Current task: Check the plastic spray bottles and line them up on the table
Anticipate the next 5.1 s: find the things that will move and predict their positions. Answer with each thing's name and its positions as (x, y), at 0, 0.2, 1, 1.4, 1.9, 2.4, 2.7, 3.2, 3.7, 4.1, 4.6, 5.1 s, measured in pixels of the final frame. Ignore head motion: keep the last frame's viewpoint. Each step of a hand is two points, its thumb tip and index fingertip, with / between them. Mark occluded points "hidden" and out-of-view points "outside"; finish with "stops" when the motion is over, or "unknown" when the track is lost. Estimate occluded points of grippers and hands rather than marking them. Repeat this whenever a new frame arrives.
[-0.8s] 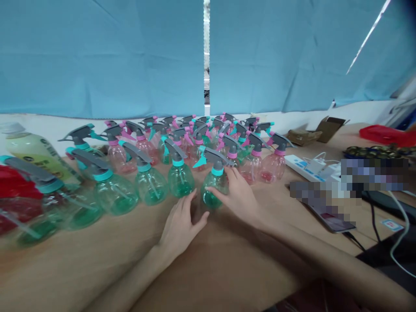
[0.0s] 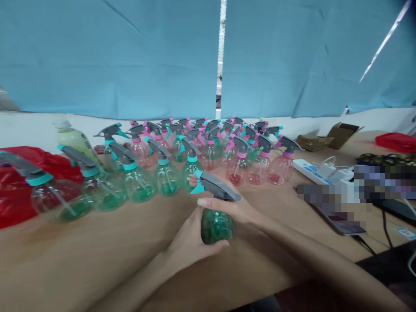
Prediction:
green spray bottle with grey and teal head: (217, 212) (217, 211) (218, 193) (218, 194) (217, 191) (216, 189) (217, 190) stops
left hand: (222, 239)/(213, 199) (221, 239)/(216, 197) (217, 232)/(209, 200) (217, 233)/(210, 203) (215, 231)/(209, 203) (215, 230)/(208, 202) (215, 230)/(208, 202) (214, 230)/(208, 203) (210, 227)/(208, 204) stops
right hand: (199, 202)/(195, 189) (199, 201)/(193, 189) (207, 183)/(204, 180) (210, 179)/(208, 184) (206, 183)/(202, 173) (206, 189)/(198, 168) (207, 184)/(202, 175) (208, 183)/(203, 175) (209, 181)/(203, 176) (210, 178)/(212, 185) (211, 181)/(212, 185) (210, 183)/(205, 177)

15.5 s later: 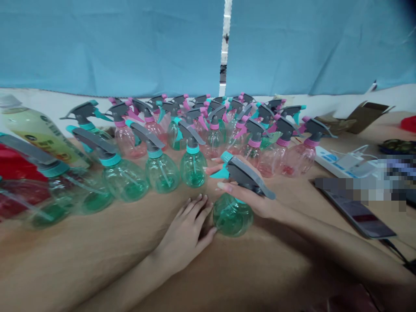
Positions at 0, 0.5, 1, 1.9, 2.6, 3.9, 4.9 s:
green spray bottle with grey and teal head: (235, 199) (235, 199) (235, 199) (238, 201) (236, 200) (223, 164) (221, 155)
right hand: (219, 189)/(217, 167) (220, 190)/(214, 166) (219, 188)/(210, 171) (223, 183)/(218, 186) (220, 189)/(217, 176) (217, 178)/(226, 149) (219, 169)/(232, 137)

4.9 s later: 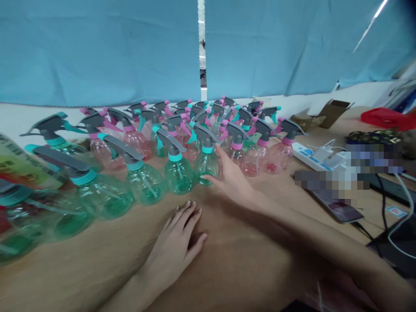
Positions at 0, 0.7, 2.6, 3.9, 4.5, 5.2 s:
pink spray bottle with grey and pink head: (235, 153) (235, 153) (237, 227) (204, 191) (208, 193) (205, 191)
left hand: (204, 234)/(201, 212) (205, 229)/(203, 209) (244, 254)/(232, 209) (202, 241)/(199, 212) stops
right hand: (205, 176)/(215, 143) (246, 165)/(248, 151) unknown

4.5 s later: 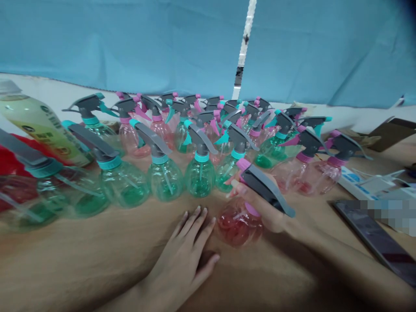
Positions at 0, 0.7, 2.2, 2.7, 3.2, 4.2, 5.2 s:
right hand: (232, 187)/(232, 196) (230, 190)/(227, 182) (231, 190)/(226, 174) (230, 191)/(225, 179) (231, 189)/(226, 182) (235, 186)/(235, 193) (234, 188)/(232, 187)

